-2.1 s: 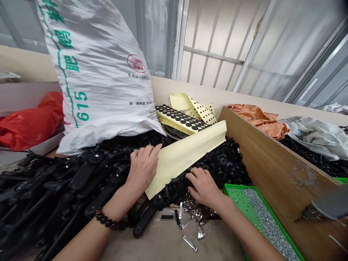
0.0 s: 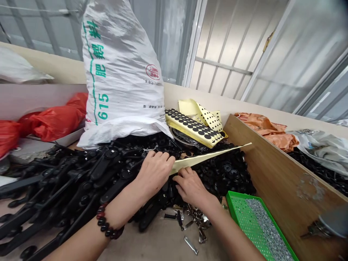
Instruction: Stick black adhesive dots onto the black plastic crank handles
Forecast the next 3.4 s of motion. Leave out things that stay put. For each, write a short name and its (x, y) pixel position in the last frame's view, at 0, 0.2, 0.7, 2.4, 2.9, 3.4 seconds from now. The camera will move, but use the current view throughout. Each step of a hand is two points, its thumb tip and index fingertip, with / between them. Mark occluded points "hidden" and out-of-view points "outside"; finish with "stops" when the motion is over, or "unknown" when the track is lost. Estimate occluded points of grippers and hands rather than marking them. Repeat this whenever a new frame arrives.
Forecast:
yellow sheet of black adhesive dots: (207, 156) (209, 156) (206, 157) (183, 186) (193, 206) (204, 226)
bunch of small metal clips: (198, 217) (198, 217) (198, 224) hidden hidden hidden
left hand: (169, 163)/(169, 167) (168, 165)/(169, 169) (163, 169)/(168, 167) (167, 211)/(169, 209) unknown
right hand: (177, 186)/(172, 182) (173, 186)/(170, 186) (171, 201)/(172, 189) unknown

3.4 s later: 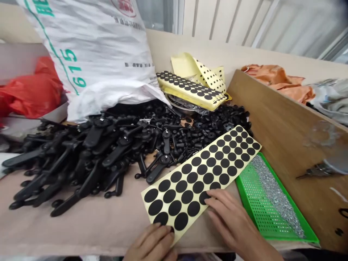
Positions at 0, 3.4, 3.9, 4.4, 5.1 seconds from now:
yellow sheet of black adhesive dots: (204, 176) (204, 172) (206, 168) (208, 167) (208, 162)
right hand: (214, 213)/(205, 205) (240, 163)/(243, 149) (256, 151)/(259, 135) (233, 170)/(229, 169) (197, 214)/(189, 216)

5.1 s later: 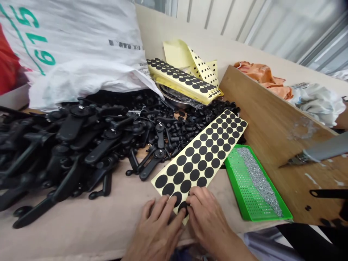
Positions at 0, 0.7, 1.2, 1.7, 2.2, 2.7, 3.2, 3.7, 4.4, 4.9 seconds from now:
black plastic crank handle: (153, 163) (153, 163) (153, 163) (160, 168) (169, 173) (180, 189) (180, 189) (180, 188) (176, 192) (163, 217)
black adhesive dot: (183, 209) (182, 213) (184, 211) (191, 203) (197, 187) (190, 185) (188, 185) (187, 185) (184, 190) hidden
right hand: (193, 207)/(185, 209) (192, 209)/(190, 217) (188, 217)/(191, 222) (198, 202)/(200, 206) (208, 185)/(209, 191) (199, 183)/(202, 188) (196, 183)/(199, 189) (195, 185)/(199, 189) (199, 186)/(193, 190) (175, 211)/(161, 203)

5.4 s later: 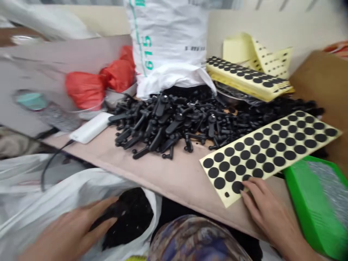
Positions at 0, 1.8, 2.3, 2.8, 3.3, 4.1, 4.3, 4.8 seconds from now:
black plastic crank handle: (212, 125) (212, 125) (213, 123) (213, 120) (220, 169) stops
black adhesive dot: (238, 187) hidden (228, 199) (234, 184) (240, 169) (233, 171) stops

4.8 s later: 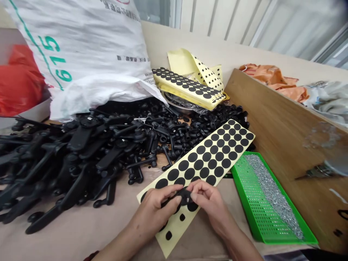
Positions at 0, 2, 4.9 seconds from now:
left hand: (179, 197)/(184, 188) (168, 224)/(174, 210) (170, 123)/(168, 131)
right hand: (190, 196)/(194, 199) (184, 204)/(178, 207) unknown

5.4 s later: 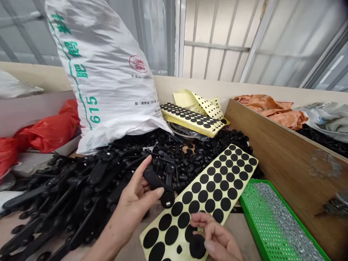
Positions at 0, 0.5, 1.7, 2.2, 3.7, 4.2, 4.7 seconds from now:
black plastic crank handle: (158, 186) (170, 234) (177, 250) (178, 252) (173, 254) outside hidden
black adhesive dot: (198, 246) (197, 244) (186, 248) (186, 248) (184, 252) hidden hidden
left hand: (163, 183)/(151, 157) (171, 232)/(165, 237) (176, 239)/(188, 239) (177, 240)/(189, 238) (179, 252)/(185, 239) unknown
right hand: (207, 243)/(204, 249) (204, 242)/(206, 250) (194, 245)/(199, 255) (193, 246)/(198, 255) (202, 233)/(193, 230) outside outside

